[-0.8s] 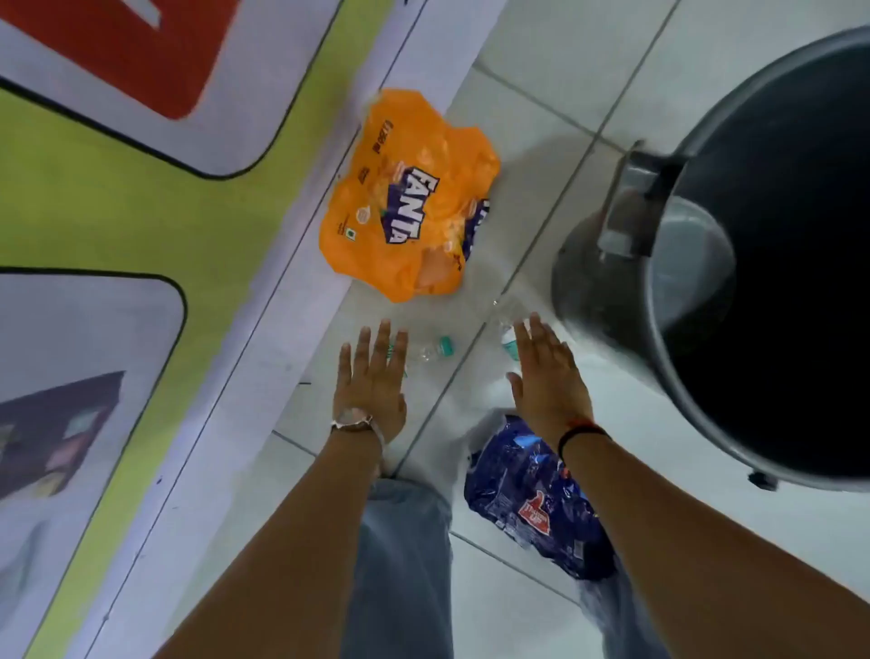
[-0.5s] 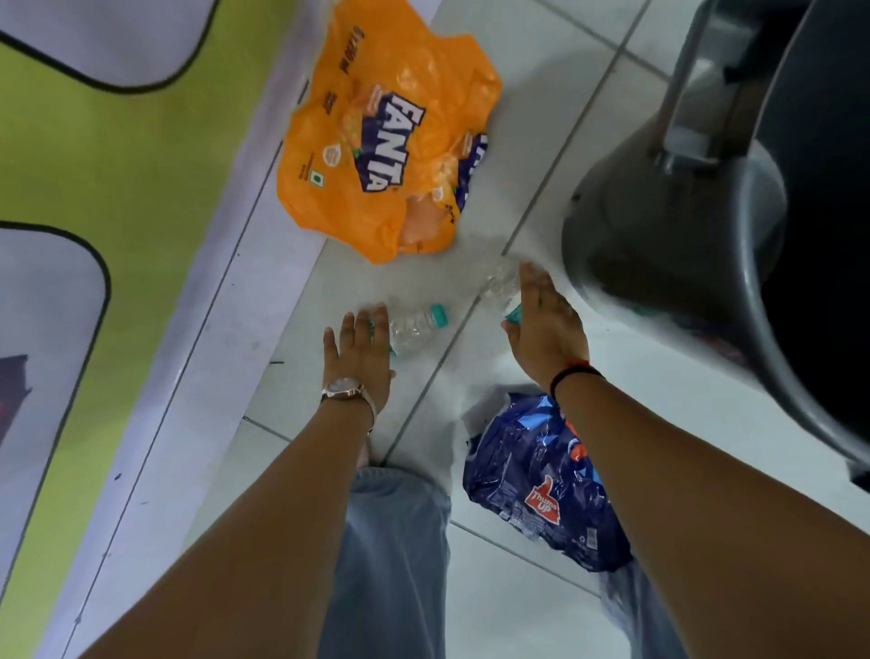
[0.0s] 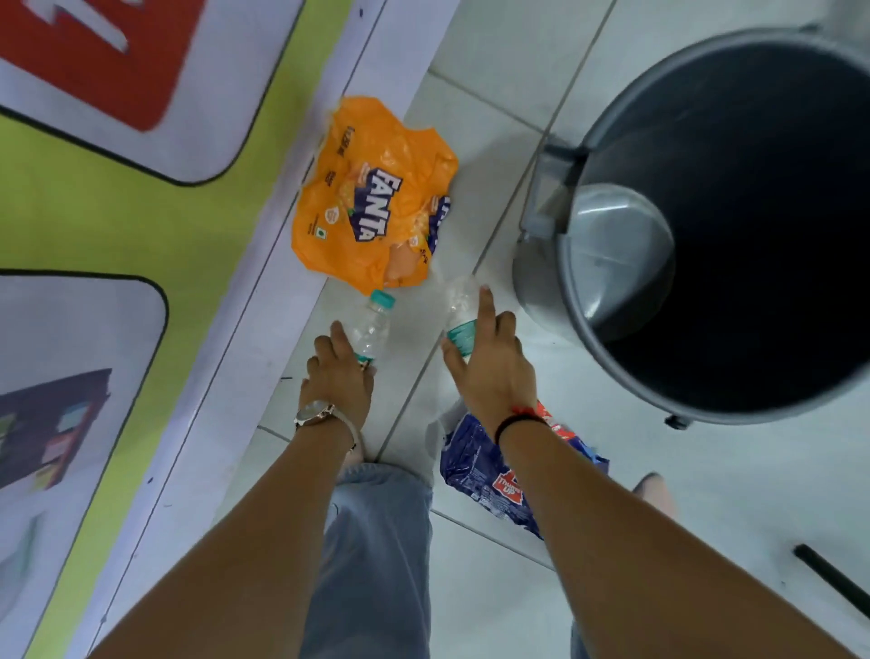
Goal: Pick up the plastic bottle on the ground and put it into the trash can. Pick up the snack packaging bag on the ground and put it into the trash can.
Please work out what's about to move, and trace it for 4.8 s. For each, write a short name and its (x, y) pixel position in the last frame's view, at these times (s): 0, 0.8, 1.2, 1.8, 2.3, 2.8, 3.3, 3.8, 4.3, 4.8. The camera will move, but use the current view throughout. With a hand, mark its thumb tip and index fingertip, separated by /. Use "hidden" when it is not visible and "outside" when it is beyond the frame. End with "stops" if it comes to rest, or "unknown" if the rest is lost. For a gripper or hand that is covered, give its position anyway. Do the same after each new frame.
clear plastic bottle with teal cap and label: (368, 337) (611, 140) (639, 276) (639, 276) (639, 276) (639, 276) (639, 276) (639, 276) (639, 276) hidden
clear plastic bottle with teal cap and label: (464, 323) (737, 214) (599, 290) (599, 290) (599, 290) (599, 290) (599, 290) (599, 290) (599, 290) hidden
blue Thums Up plastic wrapper: (510, 469) (510, 469) (510, 469) (510, 469) (525, 454) (436, 334) (382, 186) (374, 193) (337, 126) outside
orange Fanta plastic wrapper: (374, 198) (374, 198) (374, 198) (374, 198) (374, 198) (374, 198) (374, 198) (374, 198) (326, 139) outside
left hand: (370, 366)/(332, 322) (727, 157)/(674, 25) (681, 204)/(682, 86) (506, 459)/(510, 389) (488, 488)/(523, 448) (369, 362)/(393, 339) (355, 243)/(359, 192) (346, 251)/(361, 202) (325, 202)/(329, 143) (694, 173)/(745, 112)
right hand: (447, 335)/(486, 278) (821, 220)/outside (815, 290)/outside (565, 513)/(575, 464) (538, 508)/(543, 465) (448, 419)/(438, 399) (415, 231)/(401, 192) (400, 230)/(390, 197) (380, 141)/(379, 108) outside

